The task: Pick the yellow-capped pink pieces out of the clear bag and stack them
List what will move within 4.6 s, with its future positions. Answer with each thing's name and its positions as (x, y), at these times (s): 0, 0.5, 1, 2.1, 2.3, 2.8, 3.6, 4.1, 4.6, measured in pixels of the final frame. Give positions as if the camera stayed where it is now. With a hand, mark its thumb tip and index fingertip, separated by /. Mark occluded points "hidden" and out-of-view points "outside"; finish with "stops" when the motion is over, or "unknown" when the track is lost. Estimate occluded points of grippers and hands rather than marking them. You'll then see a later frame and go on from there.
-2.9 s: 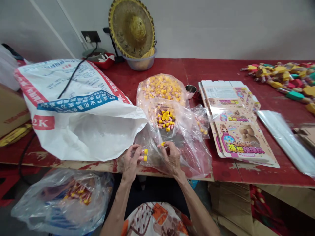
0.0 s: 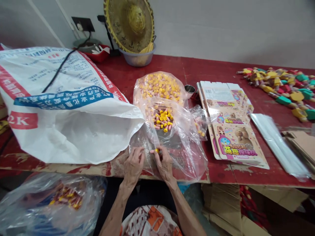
left hand: (141, 152)/(144, 149) (140, 151)/(143, 150) (140, 152)/(141, 150) (142, 151)/(143, 150) (142, 151)/(143, 150) (142, 152)/(140, 151) (142, 153)/(138, 152) (143, 153)/(140, 153) (146, 155)/(147, 155)

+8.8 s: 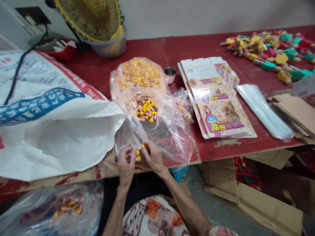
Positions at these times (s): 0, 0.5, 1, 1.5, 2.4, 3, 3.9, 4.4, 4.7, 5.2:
left hand: (134, 150)/(132, 150) (134, 150)/(132, 150) (134, 150)/(132, 150) (134, 150)/(132, 149) (134, 151)/(132, 150) (135, 151)/(133, 150) (137, 153)/(136, 154) (130, 147)/(131, 149) (134, 151)/(137, 151) (132, 147)/(132, 145)

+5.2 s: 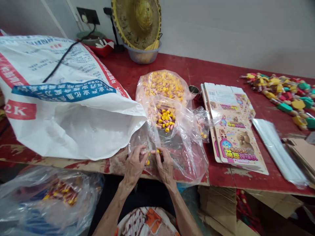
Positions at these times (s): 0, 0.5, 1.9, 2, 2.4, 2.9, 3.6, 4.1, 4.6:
yellow-capped pink piece: (146, 162) hidden (84, 203) (113, 188) (128, 177) (143, 165) (146, 157) (145, 155) (132, 125)
left hand: (147, 150)/(146, 148) (147, 149)/(151, 151) (67, 197)/(74, 188) (100, 180)/(105, 170) (148, 156)/(150, 150) (143, 154)/(143, 152) (143, 151)/(147, 148) (141, 152)/(146, 149) (132, 115)/(133, 115)

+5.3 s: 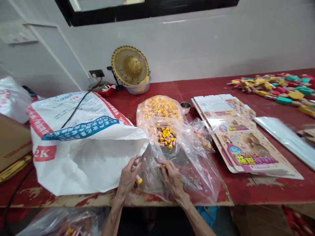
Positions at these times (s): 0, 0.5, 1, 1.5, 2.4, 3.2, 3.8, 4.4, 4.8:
yellow-capped pink piece: (161, 166) (162, 163) (161, 167) (157, 166) hidden (155, 170) (155, 171) stops
yellow-capped pink piece: (137, 178) (144, 184) (149, 182) (154, 180) hidden (155, 180) (156, 182) stops
left hand: (140, 162)/(140, 157) (149, 168)/(145, 167) (160, 168)/(157, 168) (158, 163)/(155, 165) (158, 167)/(158, 169) (158, 166)/(155, 168) stops
right hand: (163, 164)/(159, 165) (163, 162)/(159, 162) (166, 168)/(162, 157) (172, 168)/(166, 163) stops

